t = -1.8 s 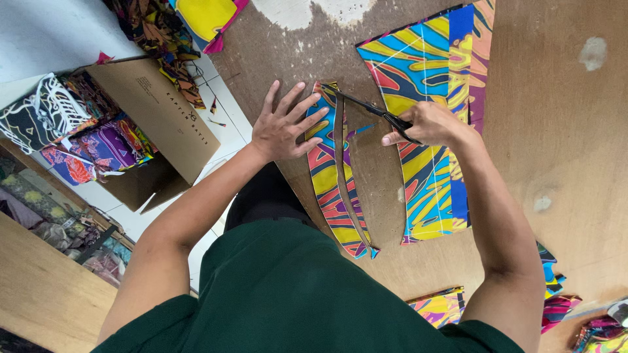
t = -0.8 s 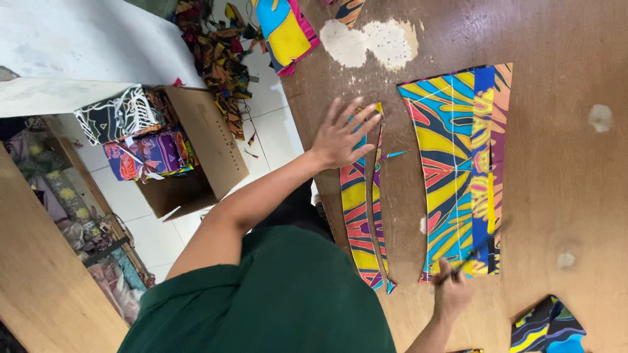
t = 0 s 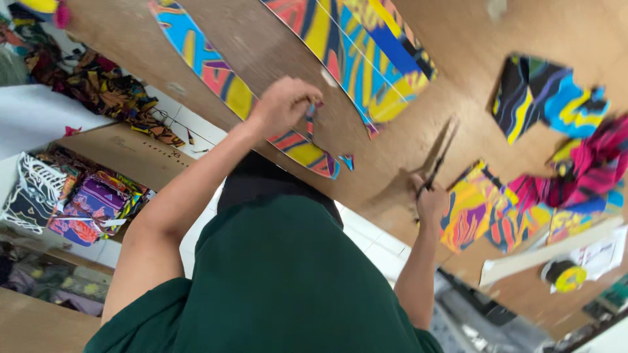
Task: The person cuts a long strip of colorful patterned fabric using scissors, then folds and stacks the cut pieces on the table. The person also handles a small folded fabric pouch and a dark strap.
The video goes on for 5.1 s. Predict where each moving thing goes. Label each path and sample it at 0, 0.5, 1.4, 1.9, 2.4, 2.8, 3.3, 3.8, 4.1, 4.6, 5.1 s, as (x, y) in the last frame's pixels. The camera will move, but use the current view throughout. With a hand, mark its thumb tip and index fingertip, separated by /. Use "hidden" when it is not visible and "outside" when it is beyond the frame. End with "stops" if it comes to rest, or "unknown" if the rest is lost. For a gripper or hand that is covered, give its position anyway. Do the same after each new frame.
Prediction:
black-handled scissors: (434, 173) (429, 147) (414, 127) (382, 131) (394, 132) (407, 169) (399, 170) (395, 167) (388, 160) (386, 152) (376, 140)
wide patterned fabric collar piece: (320, 34) (320, 34) (320, 34) (320, 34) (320, 34) (314, 25) (327, 50) (322, 51) (322, 52) (328, 50) (317, 34)
thin patterned fabric trimming: (311, 120) (327, 124) hidden hidden hidden hidden hidden hidden hidden hidden hidden
small pink and blue fabric snippet: hidden hidden hidden hidden hidden hidden (366, 136) (367, 140) (367, 144) (370, 147) (243, 161)
left hand: (305, 106)/(316, 102) (354, 155)/(358, 149) (81, 49)/(76, 31) (261, 75)/(268, 65) (342, 76)/(346, 79) (364, 106)/(363, 113) (365, 136)/(365, 143) (366, 138)/(364, 143) (368, 142)/(365, 149) (371, 145)/(368, 151) (247, 165)/(249, 173)
right hand: (413, 176)/(417, 187) (408, 157)/(417, 172) (388, 143)/(408, 142) (366, 128)/(368, 138) (380, 146)/(378, 154) (400, 184)/(402, 190) (399, 184)/(407, 188) (393, 181)/(405, 187) (386, 173)/(397, 179) (385, 167)/(398, 172) (376, 162)/(388, 164)

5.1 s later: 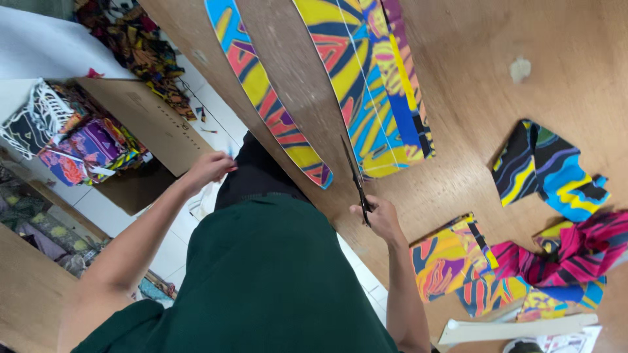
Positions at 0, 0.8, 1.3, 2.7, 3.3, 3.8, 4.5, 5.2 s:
black-handled scissors: (359, 188) (303, 78) (310, 49) (295, 8) (267, 50) outside outside outside
wide patterned fabric collar piece: (343, 74) (342, 38) (325, 31) (310, 5) (324, 13) (329, 17) (329, 12) (323, 6)
left hand: (233, 162)/(231, 169) outside outside outside outside outside outside outside
right hand: (351, 208)/(362, 215) (285, 97)/(298, 113) (300, 63)/(313, 80) (283, 22)/(304, 39) (253, 64)/(255, 79) (229, 5)/(219, 28) outside/(216, 10) outside

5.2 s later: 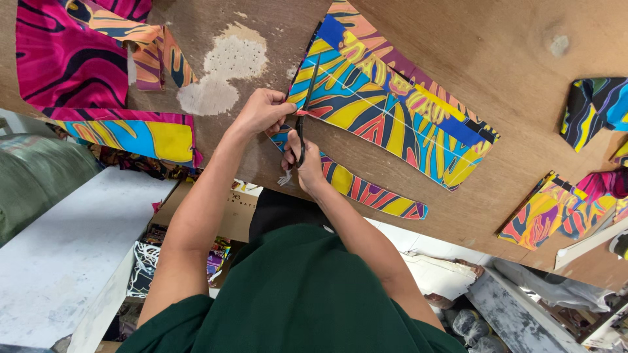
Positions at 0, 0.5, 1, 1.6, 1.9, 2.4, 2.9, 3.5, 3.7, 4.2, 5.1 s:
black-handled scissors: (301, 120) (323, 172) (400, 209) (377, 212) (382, 208) (385, 203) (398, 188) (397, 208) (418, 230) (470, 212) (474, 209)
wide patterned fabric collar piece: (377, 129) (370, 131) (357, 139) (348, 142) (351, 141) (349, 139) (346, 134) (345, 120) (346, 116) (383, 140) (397, 155)
dark yellow-spotted fabric scrap: (302, 78) (297, 23) (318, 54) (318, 54) (318, 54) (318, 54) (318, 54) (318, 54) (318, 54) hidden hidden
left hand: (292, 107)/(286, 116) (305, 69)/(301, 28) (366, 159)/(375, 148) (411, 169)/(432, 160) (413, 167)/(432, 158) (411, 164)/(432, 147) (411, 164)/(431, 143) (412, 167)/(438, 145) (409, 168)/(436, 149) (425, 198)/(433, 169) (435, 203)/(434, 174)
right hand: (295, 133)/(288, 150) (314, 187)/(315, 196) (390, 214)/(377, 221) (371, 222)/(358, 228) (378, 215)/(365, 222) (379, 208)/(367, 218) (388, 198)/(375, 210) (392, 222)/(383, 233) (419, 242)/(417, 249) (472, 229)/(480, 233) (481, 227)/(489, 229)

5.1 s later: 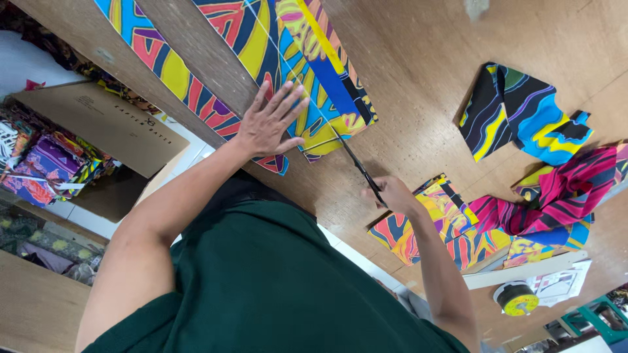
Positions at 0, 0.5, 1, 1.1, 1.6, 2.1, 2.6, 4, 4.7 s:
black-handled scissors: (361, 169) (359, 155) (386, 174) (386, 176) (372, 163) (354, 140) (345, 122) (296, 57) (276, 33)
wide patterned fabric collar piece: (250, 47) (262, 61) (262, 54) (263, 56) (265, 55) (262, 50) (260, 46) (250, 31) (251, 25)
left hand: (304, 140)/(307, 98) (305, 142)/(306, 103) (315, 152)/(316, 132) (317, 149)/(318, 134) (317, 135)/(315, 130) (315, 136)/(314, 131) (313, 133)/(312, 130) (305, 124)/(309, 118) (303, 121)/(307, 115)
right hand: (360, 191)/(372, 197) (359, 178)/(370, 185) (392, 202)/(400, 208) (392, 203)/(400, 210) (378, 187)/(388, 195) (354, 161)/(364, 167) (345, 145)/(360, 153) (298, 87)/(315, 101) (273, 52)/(295, 72)

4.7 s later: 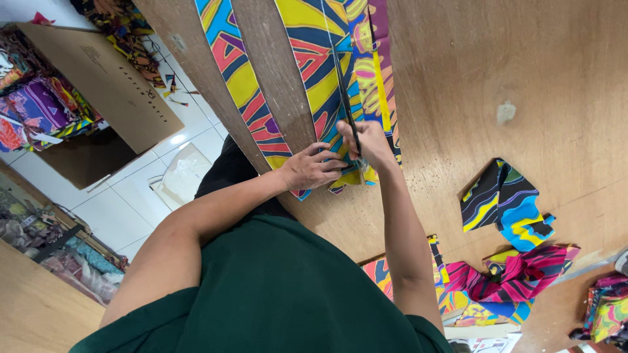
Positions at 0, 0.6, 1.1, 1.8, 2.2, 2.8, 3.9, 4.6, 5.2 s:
black-handled scissors: (346, 106) (335, 67) (329, 44) (324, 18) (324, 6) (410, 143) (435, 199) stops
wide patterned fabric collar piece: (320, 83) (310, 70) (304, 62) (301, 57) (302, 58) (309, 52) (318, 92) (327, 170) (342, 183)
left hand: (330, 176)/(336, 173) (329, 174)/(334, 170) (327, 172)/(330, 169) (327, 171)/(331, 167) (327, 171)/(331, 167) (332, 162)/(336, 153) (288, 83)/(311, 54) (309, 161)/(334, 149) (319, 175)/(349, 160)
right hand: (339, 121)/(347, 141) (328, 83)/(337, 106) (316, 59)/(327, 83) (308, 33)/(319, 62) (305, 8)/(316, 43) (382, 153)/(389, 168) (309, 95)/(367, 97) (319, 183)/(348, 186) (338, 190)/(365, 192)

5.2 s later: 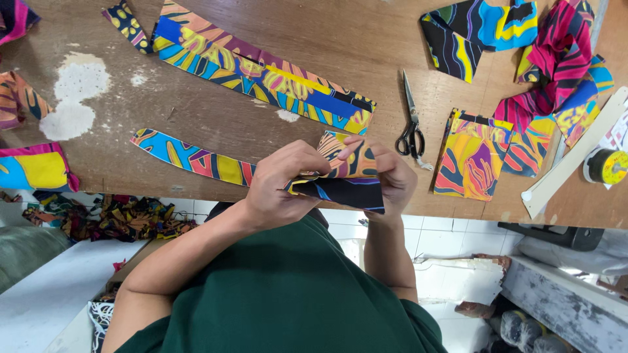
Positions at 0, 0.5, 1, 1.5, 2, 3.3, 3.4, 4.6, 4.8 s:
narrow curved patterned fabric strip: (229, 170) (229, 170) (229, 170) (229, 170) (229, 170) (229, 170) (229, 170) (262, 159) (267, 161)
wide patterned fabric collar piece: (341, 182) (342, 181) (334, 183) (138, 123) (156, 116) (171, 130) (171, 131) (270, 125) (270, 125)
small yellow fabric scrap: hidden hidden hidden (324, 140) (336, 133) stops
left hand: (329, 192)/(325, 171) (332, 196)/(325, 173) (331, 198)/(327, 169) (113, 141)/(84, 116) (78, 92)/(101, 86) (64, 113)/(56, 102) (64, 113)/(54, 102) (191, 140)/(169, 128) (198, 140)/(187, 132)
right hand: (344, 189)/(362, 171) (345, 188)/(362, 173) (338, 185)/(351, 169) (327, 159)/(331, 151) (269, 146)/(269, 118) (316, 176)/(331, 169) (315, 174)/(334, 168) (346, 175)/(363, 171) (348, 177)/(357, 177)

